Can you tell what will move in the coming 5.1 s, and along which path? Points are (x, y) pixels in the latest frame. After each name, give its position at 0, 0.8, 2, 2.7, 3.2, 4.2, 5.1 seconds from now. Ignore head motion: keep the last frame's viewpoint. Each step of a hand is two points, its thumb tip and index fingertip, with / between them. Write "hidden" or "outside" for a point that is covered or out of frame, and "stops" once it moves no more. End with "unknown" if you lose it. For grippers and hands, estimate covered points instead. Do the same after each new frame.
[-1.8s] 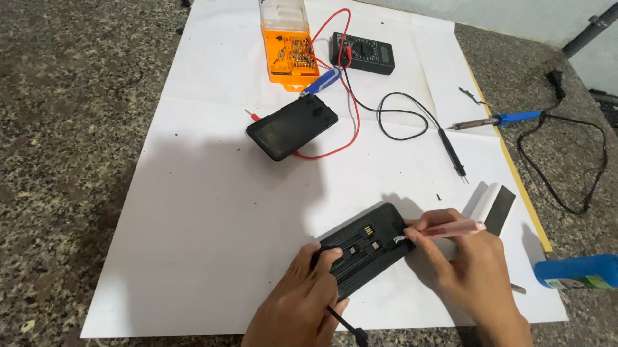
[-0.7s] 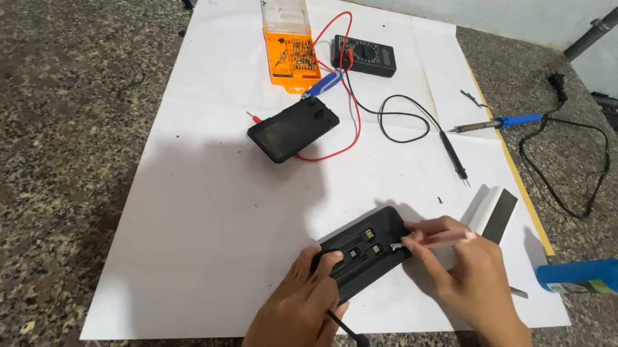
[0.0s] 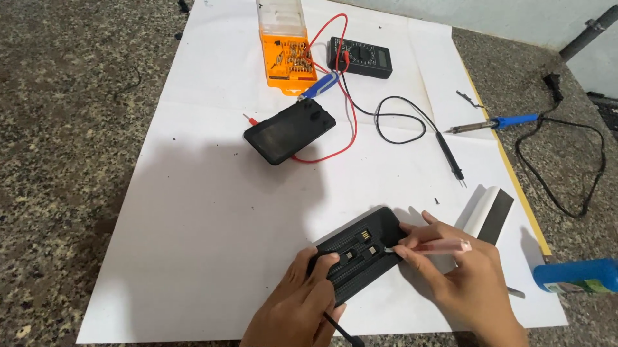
right hand: (401, 250)/(406, 256) (404, 245)/(418, 264) (434, 250)/(413, 231) (425, 232)/(417, 238) (407, 238)/(403, 235) (419, 237)/(412, 245) (422, 234)/(407, 242)

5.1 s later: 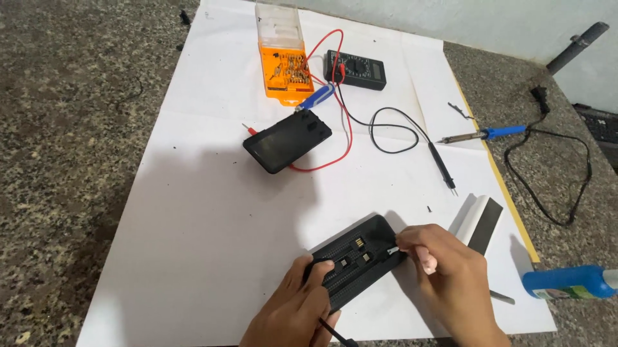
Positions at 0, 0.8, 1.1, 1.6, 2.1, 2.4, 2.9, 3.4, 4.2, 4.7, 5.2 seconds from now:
small pink-handled brush: (418, 254) (421, 255) (424, 255) (415, 253) (424, 251) (418, 267) (399, 263) (389, 271) (374, 286) (354, 302) (374, 291)
left hand: (328, 309)/(317, 316) (329, 309)/(317, 313) (327, 309)/(321, 310) (331, 311)/(319, 314) (333, 312)/(320, 316) (332, 308)/(319, 312) (334, 310)/(319, 314) (334, 311)/(321, 315) (330, 314)/(331, 267) (333, 317)/(332, 261) (335, 321)/(335, 265)
right hand: (416, 241)/(401, 249) (409, 248)/(399, 248) (414, 242)/(403, 244) (406, 244)/(395, 243) (420, 243)/(404, 235) (387, 267)/(388, 258) (386, 258)/(392, 257) (383, 264)/(379, 269) (371, 272)/(370, 302) (344, 293)/(344, 295) (374, 276)/(366, 285)

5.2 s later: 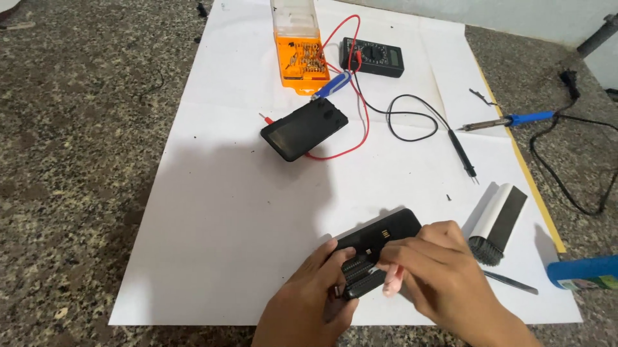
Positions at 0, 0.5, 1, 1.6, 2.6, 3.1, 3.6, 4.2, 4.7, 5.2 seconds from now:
small pink-handled brush: (392, 276) (421, 260) (394, 268) (385, 289) (406, 271) (387, 278) (427, 255) (417, 263) (383, 281) (459, 253)
left hand: (352, 306)/(352, 252) (350, 304)/(350, 253) (351, 303)/(351, 252) (351, 306)/(351, 252) (351, 305)/(352, 254) (350, 305)/(351, 270) (347, 304)/(349, 276) (347, 301)/(352, 268) (348, 303)/(356, 257) (348, 300)/(350, 277)
right hand: (392, 261)/(384, 271) (410, 263)/(408, 256) (392, 263)/(390, 266) (387, 274)/(378, 280) (393, 265)/(392, 261) (382, 268)/(376, 272) (432, 251)/(421, 250) (407, 260)/(404, 257) (376, 276)/(378, 272) (445, 259)/(448, 256)

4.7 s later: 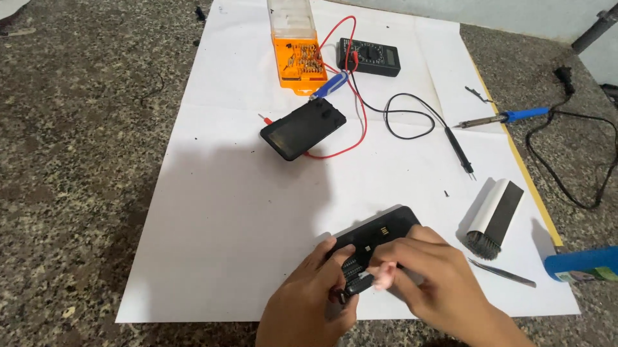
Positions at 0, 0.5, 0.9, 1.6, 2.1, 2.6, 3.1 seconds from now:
small pink-handled brush: (381, 274) (455, 245) (385, 282) (410, 250) (418, 260) (400, 271) (404, 275)
left hand: (348, 297)/(355, 252) (348, 294)/(349, 271) (348, 292)/(345, 277) (345, 294)/(350, 260) stops
right hand: (374, 269)/(377, 266) (442, 251)/(444, 249) (375, 282)/(376, 274) (415, 247)/(404, 247) (401, 258)/(400, 254) (398, 265)/(384, 259) (396, 266)/(390, 265)

